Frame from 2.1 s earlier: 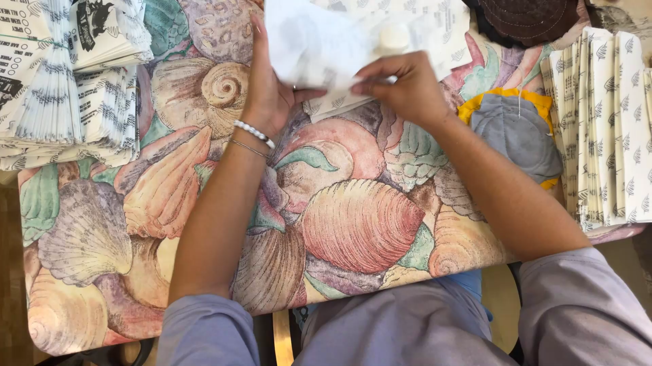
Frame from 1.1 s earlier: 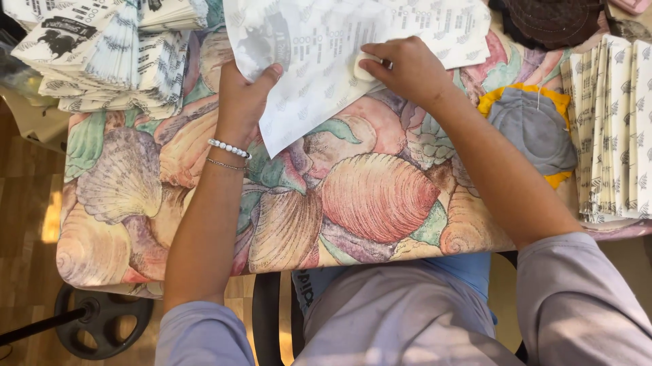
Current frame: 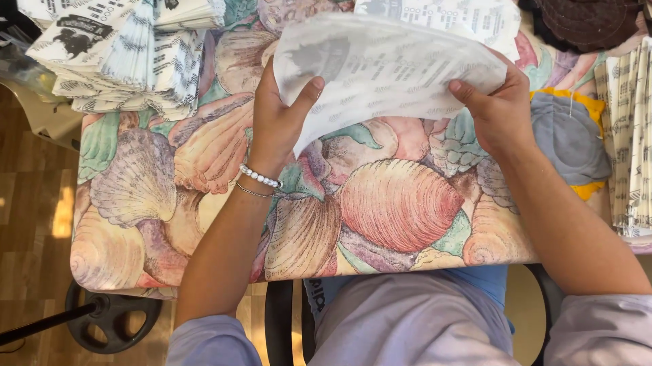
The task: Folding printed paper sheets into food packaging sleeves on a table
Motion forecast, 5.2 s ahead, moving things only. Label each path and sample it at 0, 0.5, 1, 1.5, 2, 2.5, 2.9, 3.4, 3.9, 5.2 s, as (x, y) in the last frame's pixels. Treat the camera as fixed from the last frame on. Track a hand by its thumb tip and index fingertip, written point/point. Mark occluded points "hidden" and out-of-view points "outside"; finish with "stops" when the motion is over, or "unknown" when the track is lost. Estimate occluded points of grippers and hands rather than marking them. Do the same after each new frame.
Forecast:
white printed paper sheet: (382, 73) (384, 70) (386, 84) (390, 79) (392, 90) (389, 84) (393, 76) (390, 77) (389, 77) (376, 88)
left hand: (319, 78)/(301, 47) (323, 82)/(305, 65) (335, 86)/(313, 67) (343, 100)/(324, 67) (339, 96)/(325, 80) (331, 93)/(322, 75) (347, 98)/(334, 83) (333, 90)/(327, 85) (335, 90)/(324, 105) (341, 98)/(336, 90)
right hand: (450, 84)/(464, 51) (449, 91)/(468, 38) (447, 86)/(477, 28) (451, 95)/(480, 31) (460, 90)/(478, 43) (448, 93)/(464, 47) (453, 92)/(471, 45) (450, 92)/(460, 63) (448, 97)/(457, 65) (415, 45)/(417, 38)

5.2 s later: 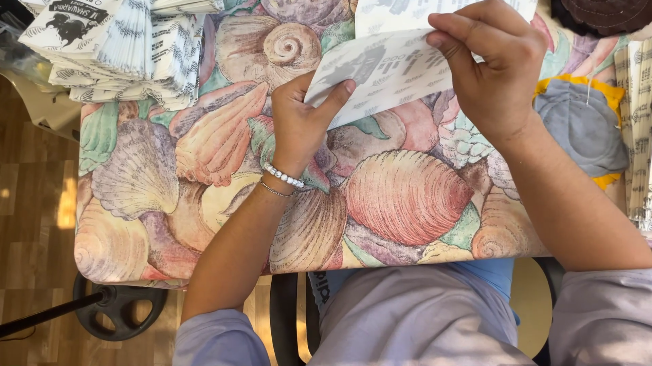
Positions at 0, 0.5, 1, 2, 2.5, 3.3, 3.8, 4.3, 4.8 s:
white printed paper sheet: (387, 73) (401, 55) (402, 55) (389, 109) (394, 179) (387, 185) stops
left hand: (350, 84)/(345, 76) (334, 70)/(327, 63) (344, 77)/(336, 71) (350, 138)/(336, 148) (339, 127)/(340, 119) (322, 133)/(324, 133) (324, 133)/(322, 136) (322, 128)/(325, 126) (324, 127)/(330, 126)
right hand: (431, 26)/(433, 18) (478, 60)/outside (454, 68)/(461, 41) (427, 40)/(425, 55) (378, 126)/(378, 121) (384, 130)/(364, 129) (383, 135)/(356, 133) (399, 122)/(364, 124) (387, 126)/(362, 124)

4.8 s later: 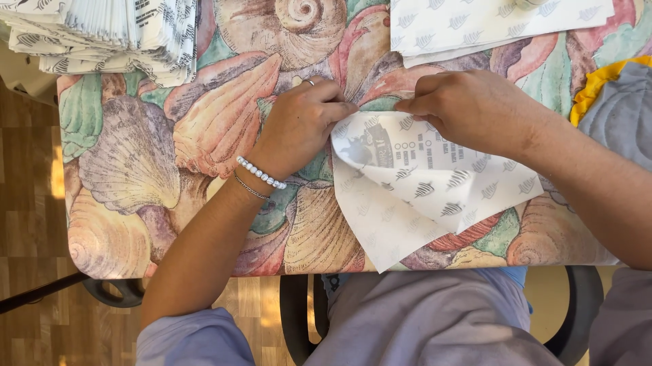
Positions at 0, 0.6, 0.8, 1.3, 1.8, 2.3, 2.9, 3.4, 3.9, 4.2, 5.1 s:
white printed paper sheet: (423, 178) (423, 180) (422, 183) (423, 180) (442, 159) (467, 113) (469, 100) (449, 94) (445, 99) (459, 110) (455, 129)
left hand: (351, 112)/(357, 110) (339, 117)/(335, 120) (340, 122)/(336, 122) (332, 118)/(331, 124) (383, 144)/(377, 108) (366, 118)/(357, 86) (395, 154)/(383, 152) (375, 133)/(363, 121) (373, 135)/(357, 134) (377, 139)/(366, 145) (382, 150)/(374, 164)
right hand: (426, 113)/(394, 108) (441, 118)/(390, 105) (432, 124)/(379, 113) (424, 125)/(379, 114) (474, 104)/(439, 86) (557, 111)/(572, 57) (525, 106)/(540, 71) (521, 99)/(531, 71) (527, 99)/(547, 63) (522, 101)/(531, 72) (484, 97)/(499, 55)

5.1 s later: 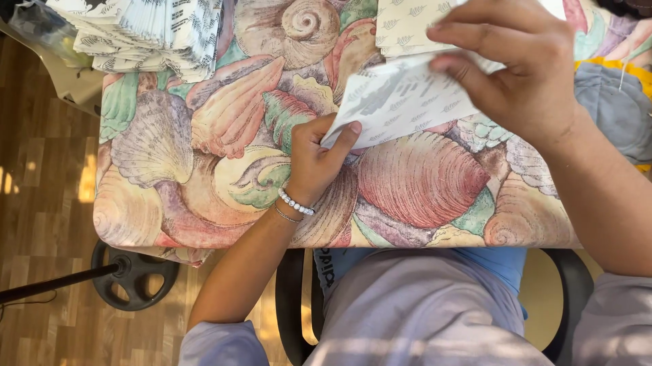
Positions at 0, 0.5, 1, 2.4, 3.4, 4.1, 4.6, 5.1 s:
white printed paper sheet: (413, 100) (397, 99) (395, 113) (409, 160) (424, 151) (429, 162) (418, 165) (417, 164)
left hand: (357, 124)/(353, 139) (343, 110)/(341, 116) (344, 126)/(350, 131) (338, 118)/(343, 117) (335, 115)/(356, 111) (348, 142)/(363, 111) (352, 144)/(376, 111) (357, 141)/(374, 111)
right hand: (425, 65)/(432, 31) (422, 58)/(410, 52) (417, 73)/(422, 70) (395, 108)/(391, 112) (389, 125)/(376, 120) (493, 93)/(448, 96) (476, 113)/(427, 105) (470, 115)/(427, 107)

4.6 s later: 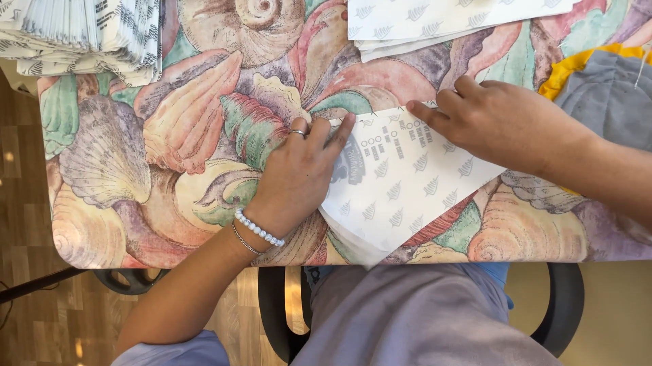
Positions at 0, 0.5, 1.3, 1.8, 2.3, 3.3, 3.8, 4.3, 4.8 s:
white printed paper sheet: (402, 175) (401, 173) (411, 165) (408, 169) (405, 174) (420, 149) (475, 116) (403, 64) (472, 141)
left hand: (327, 153)/(352, 115) (333, 149)/(350, 115) (377, 158)/(368, 109) (374, 155)/(360, 111) (371, 153)/(361, 111) (401, 142)/(381, 108) (401, 123)/(404, 99) (339, 127)/(338, 103) (243, 181)/(247, 89)
right hand: (470, 111)/(413, 102) (463, 114)/(414, 104) (506, 101)/(472, 91) (487, 111)/(467, 92) (429, 111)/(421, 110) (489, 97)/(480, 84) (551, 122)/outside (442, 93)/(458, 64) (490, 95)/(435, 49)

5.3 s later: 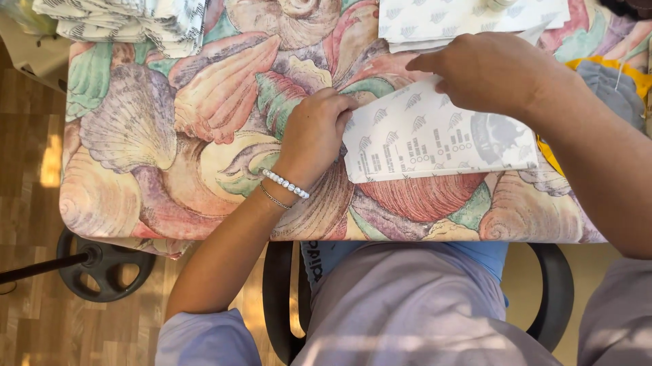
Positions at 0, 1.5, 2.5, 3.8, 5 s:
white printed paper sheet: (448, 130) (448, 109) (446, 111) (450, 135) (441, 138)
left hand: (348, 113)/(357, 108) (345, 104)/(354, 83) (346, 103)/(354, 93) (354, 181)/(366, 172) (361, 177)/(368, 168)
right hand: (444, 84)/(409, 66) (503, 114)/(531, 62) (499, 118)/(534, 58) (404, 189)/(401, 181) (430, 172)/(418, 165)

